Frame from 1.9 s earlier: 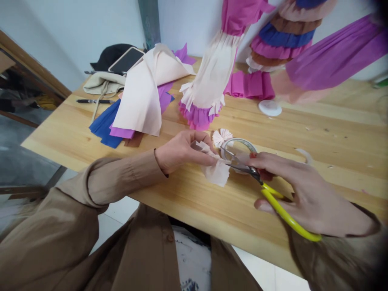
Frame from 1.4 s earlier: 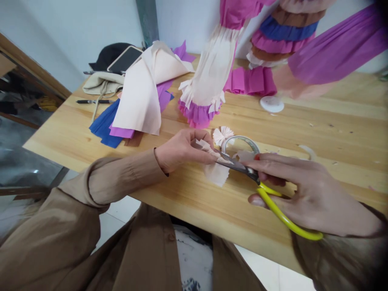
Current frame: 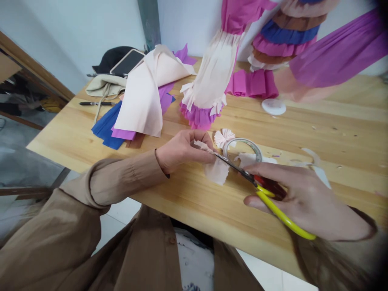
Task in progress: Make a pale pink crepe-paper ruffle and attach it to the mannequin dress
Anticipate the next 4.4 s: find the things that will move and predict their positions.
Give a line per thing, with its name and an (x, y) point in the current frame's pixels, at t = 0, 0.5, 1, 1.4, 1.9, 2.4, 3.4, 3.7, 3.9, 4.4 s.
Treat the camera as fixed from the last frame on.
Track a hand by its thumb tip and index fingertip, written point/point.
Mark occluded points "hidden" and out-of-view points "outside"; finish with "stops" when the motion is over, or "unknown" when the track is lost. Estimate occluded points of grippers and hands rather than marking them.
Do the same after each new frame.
scissors with yellow and red handles: (259, 188) (258, 187) (264, 186) (255, 187) (250, 187) (253, 186) (257, 182) (243, 186) (241, 186) (239, 185)
pale pink crepe-paper ruffle: (216, 167) (214, 170) (216, 171) (219, 171) (217, 173) (218, 175) (217, 173) (216, 175) stops
left hand: (220, 163)/(208, 152) (224, 166)/(209, 154) (225, 170)/(209, 156) (228, 175)/(216, 160) (226, 170)/(214, 158) (231, 170)/(217, 159) (230, 178)/(217, 163) (230, 181)/(221, 164) (235, 184)/(220, 166) (234, 185)/(221, 166)
right hand: (241, 195)/(242, 178) (239, 191)/(245, 177) (243, 191)/(245, 173) (233, 191)/(243, 180) (232, 190)/(241, 183) (236, 190)/(240, 179) (234, 184)/(239, 168) (224, 189)/(232, 176) (222, 188)/(233, 178) (221, 188)/(233, 180)

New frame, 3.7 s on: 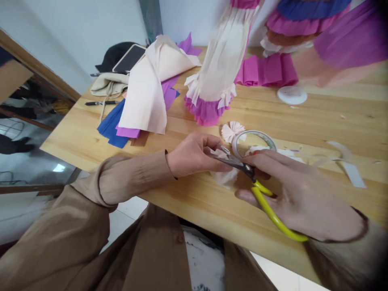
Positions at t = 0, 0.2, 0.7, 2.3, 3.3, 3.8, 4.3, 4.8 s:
scissors with yellow and red handles: (257, 185) (255, 185) (253, 185) (353, 178) stops
pale pink crepe-paper ruffle: (226, 173) (225, 175) (225, 176) (233, 163) (209, 131) (206, 109) (208, 105) (206, 104)
left hand: (242, 180)/(231, 161) (247, 183)/(230, 163) (246, 184)/(230, 163) (239, 156)/(222, 148) (210, 120)/(203, 121) (191, 103)/(195, 93) (193, 99)/(196, 86) (190, 97)/(191, 96)
right hand: (234, 188)/(244, 174) (232, 187)/(244, 176) (231, 187)/(245, 178) (279, 159)/(267, 143) unknown

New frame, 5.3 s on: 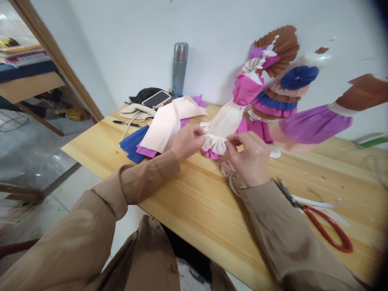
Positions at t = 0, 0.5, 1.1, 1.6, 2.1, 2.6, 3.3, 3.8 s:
mini mannequin in magenta and cream dress: (230, 113) (230, 113) (230, 113) (230, 113) (230, 113) (232, 112) (235, 112) (238, 107)
left hand: (202, 137)/(203, 138) (205, 137)/(205, 139) (203, 134)/(204, 137) (202, 134)/(204, 137) (205, 133)/(204, 138) (194, 128)/(204, 137) (203, 136)/(202, 142) (204, 134)/(205, 144)
right hand: (228, 141)/(227, 144) (228, 141)/(226, 144) (229, 141)/(229, 142) (233, 143)/(234, 142) (237, 142)/(234, 139) (225, 132)/(218, 131) (212, 140)/(214, 145) (225, 132)/(218, 135)

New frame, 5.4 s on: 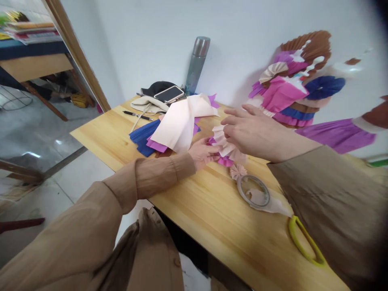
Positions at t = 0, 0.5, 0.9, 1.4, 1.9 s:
right hand: (229, 134)/(230, 141) (228, 126)/(223, 134) (281, 131)/(273, 129) (260, 145)/(259, 143) (250, 127)/(263, 105)

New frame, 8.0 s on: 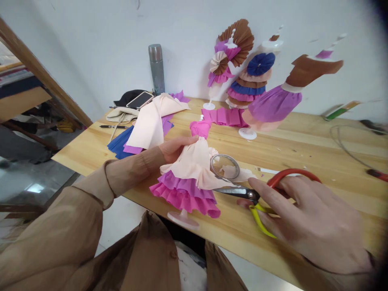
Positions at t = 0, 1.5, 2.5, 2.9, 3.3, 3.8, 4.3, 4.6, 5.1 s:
scissors with yellow and red handles: (259, 198) (242, 149) (233, 138) (233, 138) (238, 141) (234, 148) (247, 158) (251, 165) (249, 174)
pale pink crepe-paper ruffle: (195, 175) (195, 140) (191, 122) (211, 127) hidden hidden hidden (193, 131) (193, 131)
mini mannequin in magenta and cream dress: (194, 160) (192, 110) (190, 103) stops
left hand: (204, 138)/(210, 150) (200, 107)/(195, 99) (177, 105)/(167, 76) (205, 132)/(205, 137) (205, 132)/(202, 137) (200, 133)/(199, 136) (198, 131)/(197, 136) (218, 145)/(217, 140) (223, 157)/(218, 162)
right hand: (255, 192)/(248, 181) (235, 151)/(239, 145) (233, 138)/(227, 131) (230, 139)/(232, 136) (239, 141)/(235, 139) (235, 146)/(229, 143) (249, 157)/(242, 156) (254, 165)/(247, 161) (252, 172)/(243, 167)

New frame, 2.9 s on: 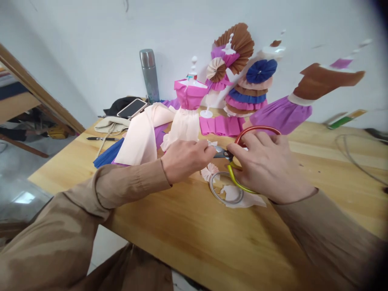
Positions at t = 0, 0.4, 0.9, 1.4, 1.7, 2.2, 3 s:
scissors with yellow and red handles: (235, 158) (241, 161) (237, 169) (252, 181) (258, 191) (257, 204) (254, 211)
pale pink crepe-paper ruffle: (210, 145) hidden hidden hidden (189, 151) stops
left hand: (203, 151)/(203, 156) (204, 150)/(200, 155) (198, 151)/(197, 153) (196, 149)/(195, 154) (219, 170)/(218, 162) (226, 182)/(219, 187) (219, 198)/(217, 204)
right hand: (232, 159)/(234, 155) (242, 162)/(238, 158) (238, 167)/(231, 162) (255, 180)/(246, 178) (262, 192)/(253, 185) (261, 202)/(249, 194) (258, 205)/(244, 200)

